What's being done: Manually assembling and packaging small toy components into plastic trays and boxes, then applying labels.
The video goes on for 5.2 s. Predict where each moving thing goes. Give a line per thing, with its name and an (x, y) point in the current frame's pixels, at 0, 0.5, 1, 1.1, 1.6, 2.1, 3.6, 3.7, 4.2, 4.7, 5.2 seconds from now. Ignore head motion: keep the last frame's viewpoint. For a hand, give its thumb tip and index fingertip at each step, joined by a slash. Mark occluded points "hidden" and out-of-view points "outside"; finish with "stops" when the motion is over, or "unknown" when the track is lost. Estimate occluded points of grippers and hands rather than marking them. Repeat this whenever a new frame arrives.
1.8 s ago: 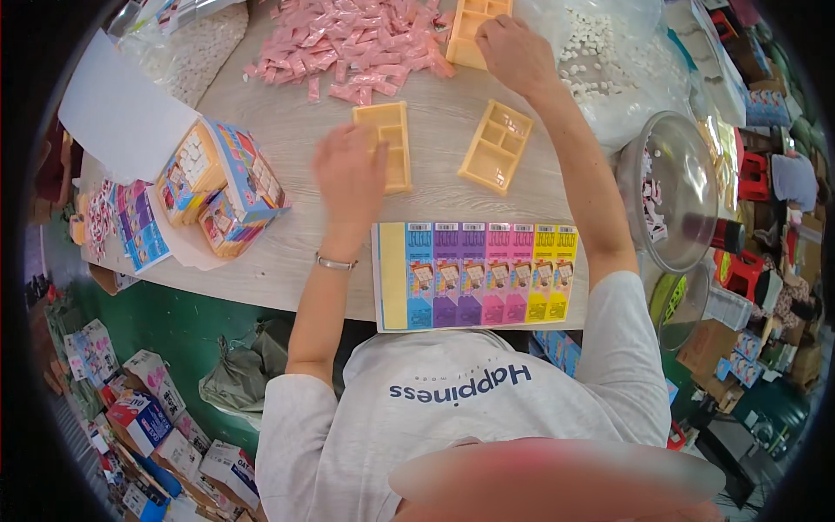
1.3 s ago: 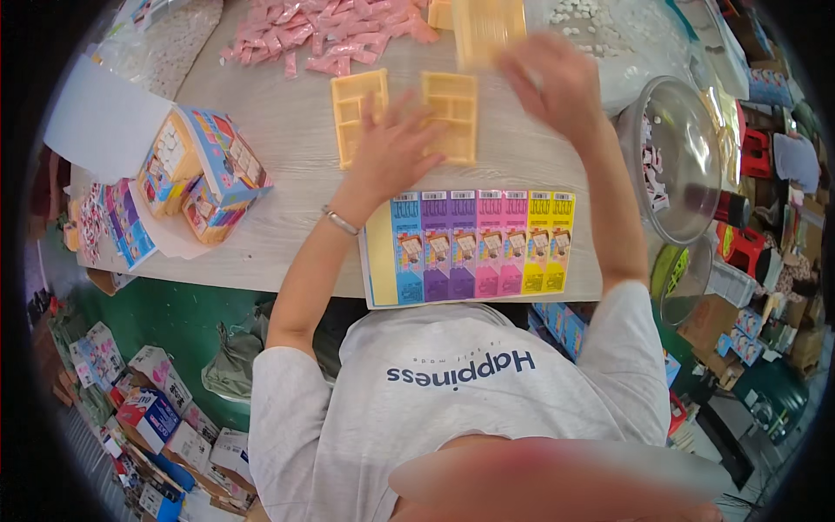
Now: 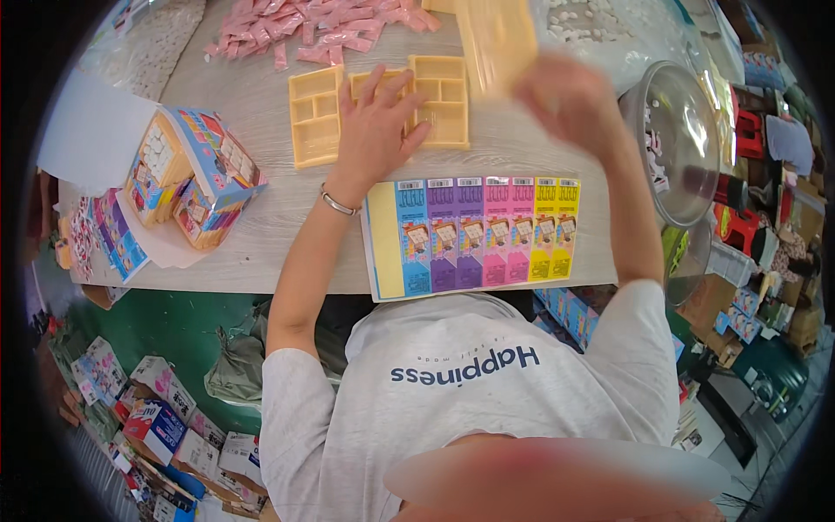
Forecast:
yellow plastic compartment tray: (497, 39) (508, 103) (508, 103) (508, 103) (510, 118) (499, 123) stops
handful of small white pieces: hidden hidden hidden hidden hidden hidden (578, 129) (569, 140) (562, 156) (565, 154) (557, 154)
left hand: (431, 126)/(423, 99) (437, 143)/(428, 101) (441, 160)/(446, 111) (442, 160)/(448, 111) (504, 145)/(512, 107) (516, 156)/(532, 113) (526, 156)/(542, 126) (530, 155)/(544, 122) (542, 171)/(548, 129) (552, 190)/(552, 140) (544, 173)/(538, 172)
right hand: (526, 92)/(524, 85) (493, 43)/(500, 38) outside outside (569, 173)/(568, 168) (599, 92)/(605, 81) (596, 87)/(588, 93) (583, 107)/(572, 116) (591, 130)/(581, 131) (604, 134)/(587, 137) (614, 144)/(603, 150)

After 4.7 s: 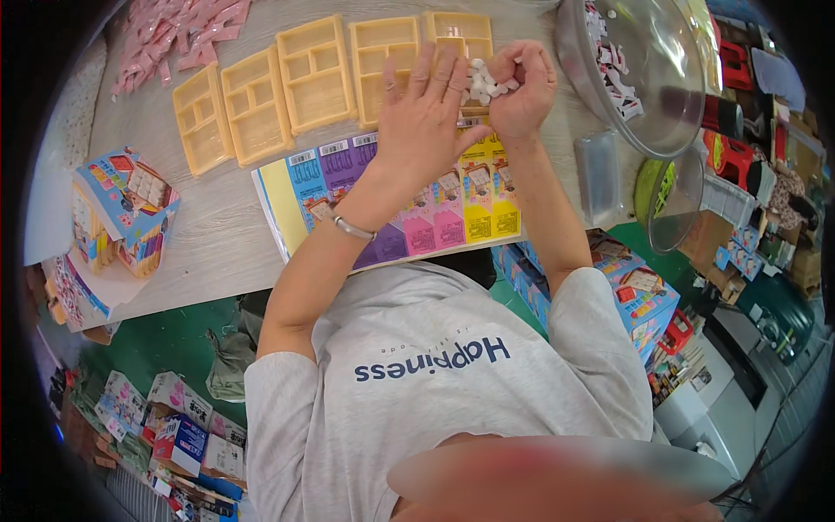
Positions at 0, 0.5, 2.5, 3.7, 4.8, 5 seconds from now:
handful of small white pieces: (484, 82) (470, 84) (474, 85) (462, 79) (425, 85) (425, 85)
left hand: (479, 128)/(465, 69) (458, 111)/(450, 110) (483, 141)/(478, 66) (462, 143)/(449, 75) (371, 96)/(376, 46) (380, 98)/(372, 44)
right hand: (530, 48)/(508, 56) (549, 58)/(535, 68) (571, 88)/(561, 89) (460, 43)/(479, 50) (386, 52)/(371, 57) outside

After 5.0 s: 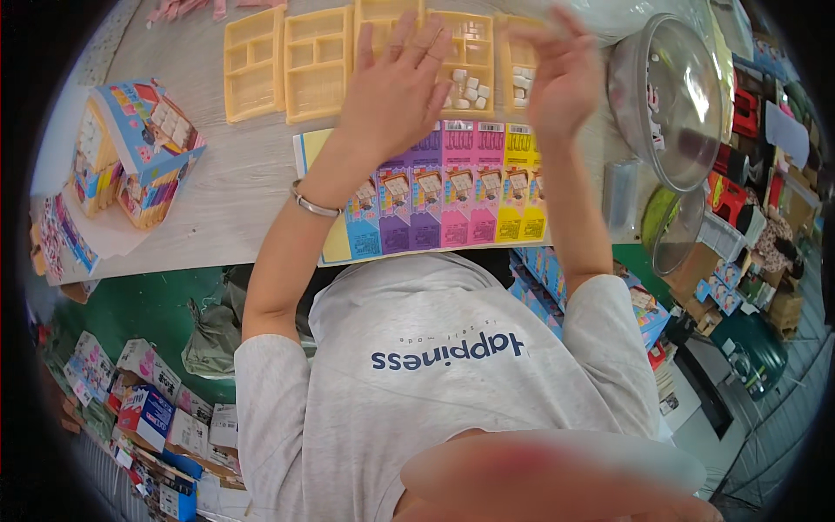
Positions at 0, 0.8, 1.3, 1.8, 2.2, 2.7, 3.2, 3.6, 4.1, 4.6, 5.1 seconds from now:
yellow plastic compartment tray: (318, 64) (318, 64) (318, 64) (318, 64) (318, 64) (318, 64) (318, 64) (318, 64) (315, 54) (309, 70) (303, 81)
handful of small white pieces: hidden hidden (500, 68) (474, 90) (471, 94) (457, 95) (463, 91) stops
handful of small white pieces: hidden hidden hidden hidden hidden hidden hidden hidden hidden (518, 25) (399, 69)
left hand: (452, 87)/(460, 34) (465, 119)/(468, 80) (450, 110)/(445, 78) (456, 104)/(454, 65) (473, 138)/(460, 70) (451, 133)/(435, 68) (471, 156)/(464, 84) (474, 158)/(466, 88) (391, 75)/(403, 13) (409, 92)/(398, 19) (410, 106)/(396, 20)
right hand: (584, 25)/(546, 15) outside (511, 28)/(483, 49) (518, 33)/(491, 48) (494, 71)/(484, 69) (468, 79)/(472, 69) (477, 105)/(478, 94) (530, 24)/(529, 25) outside outside (433, 21)/(413, 26)

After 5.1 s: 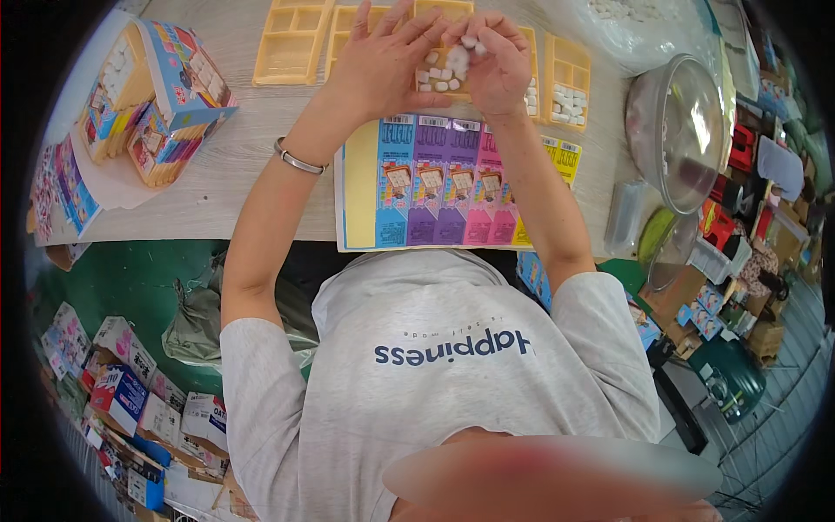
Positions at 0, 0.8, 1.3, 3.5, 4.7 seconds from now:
handful of small white pieces: hidden hidden hidden (507, 62) (397, 71)
left hand: (446, 104)/(443, 20) (472, 139)/(464, 64) (473, 136)/(465, 64) (361, 76)/(365, 18) (410, 123)/(394, 59)
right hand: (489, 27)/(469, 29) outside outside (460, 50)/(464, 43) outside

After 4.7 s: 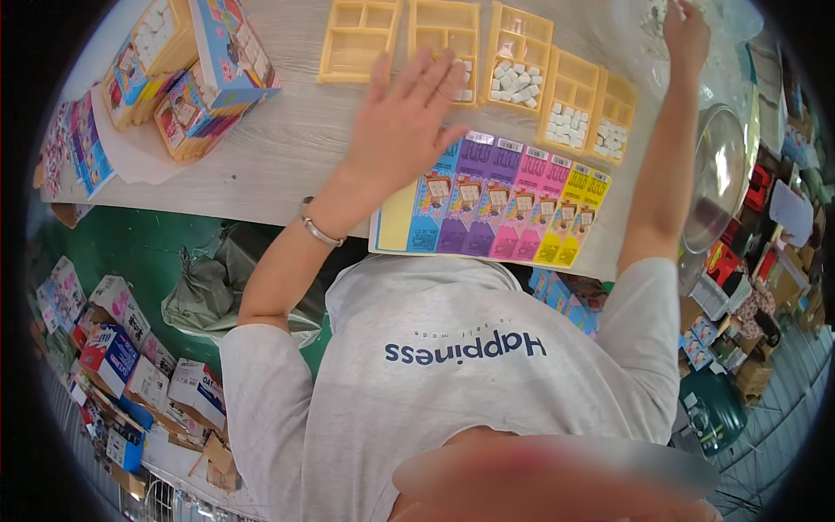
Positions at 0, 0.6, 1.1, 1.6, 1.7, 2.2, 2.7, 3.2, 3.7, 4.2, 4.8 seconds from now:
handful of small white pieces: hidden hidden (506, 36) (510, 48) (529, 66) (493, 82) (541, 91) (379, 62) (387, 75) (388, 75) (398, 72)
left hand: (461, 132)/(457, 65) (438, 87)/(428, 24) (449, 78)/(453, 31) (445, 75)/(453, 29) (446, 80)/(445, 28) (456, 95)/(446, 64) (380, 46)/(370, 42) (359, 78)/(348, 39) (384, 92)/(370, 44) (377, 101)/(357, 62) (401, 104)/(394, 58)
right hand: (672, 2)/(680, 1) (691, 23)/(688, 32) (495, 28)/(487, 42) (490, 29)/(485, 41) (540, 29)/(520, 43) (478, 71)/(478, 61) (555, 28)/(534, 31) (371, 7)/(368, 31) outside (371, 48)/(379, 33) (470, 82)/(470, 65)

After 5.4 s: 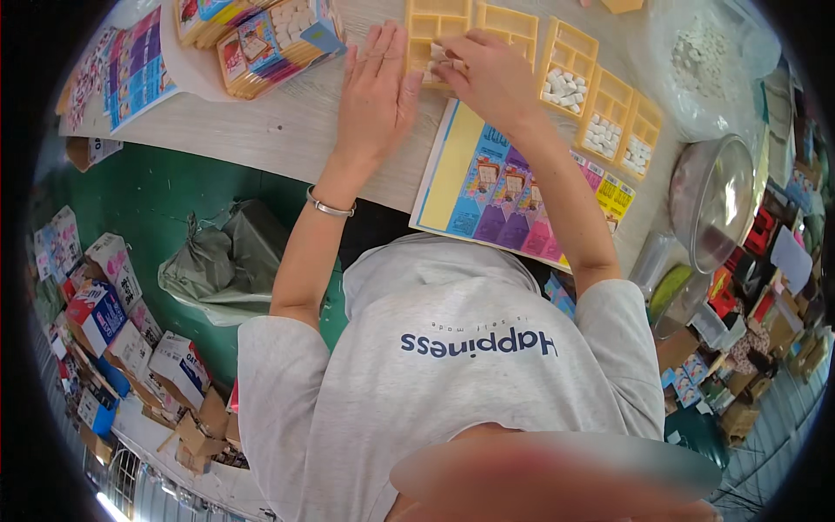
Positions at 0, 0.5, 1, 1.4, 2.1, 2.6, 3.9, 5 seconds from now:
left hand: (423, 74)/(406, 30) (435, 95)/(427, 50) (451, 89)/(442, 49) (390, 59)/(376, 29) (440, 93)/(432, 53) (448, 118)/(433, 64) (475, 113)/(460, 38) (562, 95)/(581, 62)
right hand: (448, 56)/(450, 41) (662, 27)/(679, 39) (690, 45)/(696, 53) (421, 42)/(425, 39) (476, 55)/(468, 44) (478, 55)/(476, 45) (672, 33)/(685, 26) (565, 105)/(567, 96)

